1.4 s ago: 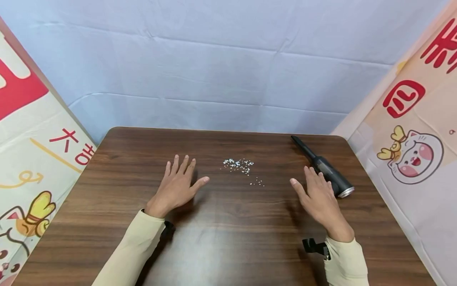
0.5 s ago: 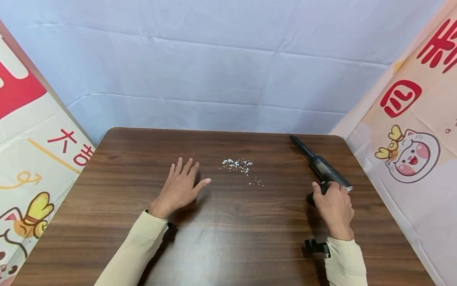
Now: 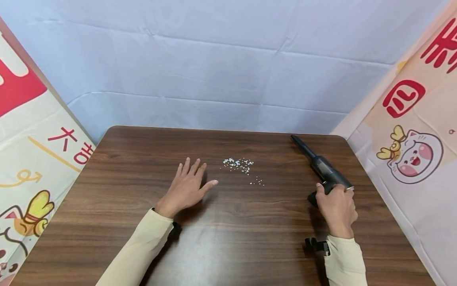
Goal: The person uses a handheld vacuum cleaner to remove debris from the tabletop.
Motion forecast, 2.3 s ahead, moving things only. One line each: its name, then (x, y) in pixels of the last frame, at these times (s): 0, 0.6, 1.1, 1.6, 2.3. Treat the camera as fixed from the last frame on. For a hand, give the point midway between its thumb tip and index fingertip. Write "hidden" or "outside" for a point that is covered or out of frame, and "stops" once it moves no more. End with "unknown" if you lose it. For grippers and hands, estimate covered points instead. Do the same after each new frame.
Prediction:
left hand: (216, 173) (241, 171) (279, 171) (308, 175) (326, 170)
right hand: (332, 187) (334, 191) (335, 194) (333, 197) (338, 199)

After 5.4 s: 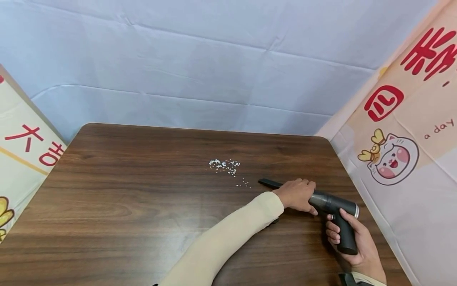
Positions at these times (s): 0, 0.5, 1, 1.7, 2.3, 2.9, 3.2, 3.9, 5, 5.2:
black handheld vacuum cleaner: (322, 201) (321, 203) (319, 203) (317, 203) (316, 203) (311, 201) (309, 200) (305, 197) (304, 197) (307, 199)
left hand: (321, 202) (321, 204) (319, 204) (318, 206) (317, 205) (313, 201) (311, 201) (306, 199) (305, 199) (309, 202)
right hand: (340, 214) (339, 215) (337, 216) (335, 216) (334, 216) (329, 213) (326, 211) (322, 208) (320, 208) (324, 211)

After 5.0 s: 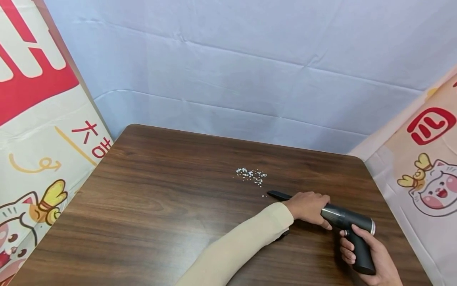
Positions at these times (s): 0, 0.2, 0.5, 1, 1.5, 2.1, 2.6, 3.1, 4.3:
black handheld vacuum cleaner: (333, 214) (337, 217) (336, 218) (330, 216) (324, 211) (322, 208) (319, 206) (317, 204) (313, 202)
left hand: (334, 218) (338, 221) (337, 221) (332, 219) (326, 215) (323, 212) (321, 209) (319, 208) (314, 205)
right hand: (352, 228) (356, 232) (355, 231) (349, 228) (343, 224) (340, 220) (336, 217) (334, 213) (328, 210)

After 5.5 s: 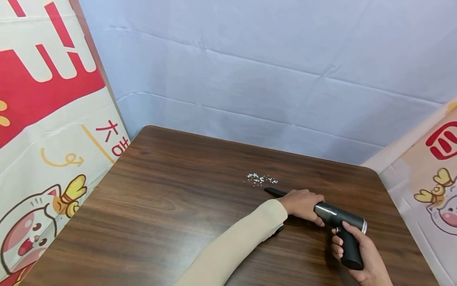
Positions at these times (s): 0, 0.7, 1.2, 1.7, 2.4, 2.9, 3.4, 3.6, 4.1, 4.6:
black handheld vacuum cleaner: (326, 213) (319, 208) (318, 207) (317, 205) (315, 204) (315, 203) (317, 206) stops
left hand: (328, 217) (321, 211) (320, 210) (319, 209) (318, 208) (317, 207) (319, 209) stops
right hand: (343, 225) (335, 217) (333, 214) (332, 215) (330, 214) (330, 214) (332, 214) (333, 216) (334, 220) (333, 220)

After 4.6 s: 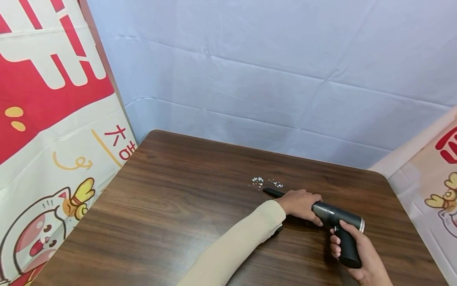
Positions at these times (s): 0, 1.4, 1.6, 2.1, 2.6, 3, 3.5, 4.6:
black handheld vacuum cleaner: (324, 212) (321, 209) (320, 208) (316, 207) (318, 207) (316, 205) (314, 202) (313, 201)
left hand: (327, 215) (323, 212) (321, 212) (319, 211) (320, 211) (319, 209) (317, 205) (317, 205)
right hand: (339, 225) (336, 220) (334, 219) (331, 218) (331, 217) (330, 215) (328, 210) (326, 211)

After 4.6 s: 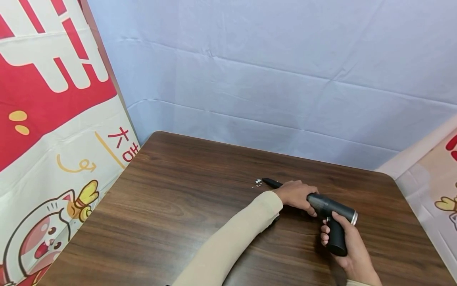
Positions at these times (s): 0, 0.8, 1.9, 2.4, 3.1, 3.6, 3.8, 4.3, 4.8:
right hand: (332, 214) (338, 222) (330, 219) (330, 215) (328, 216) (327, 213) (326, 212) (327, 214) (329, 220)

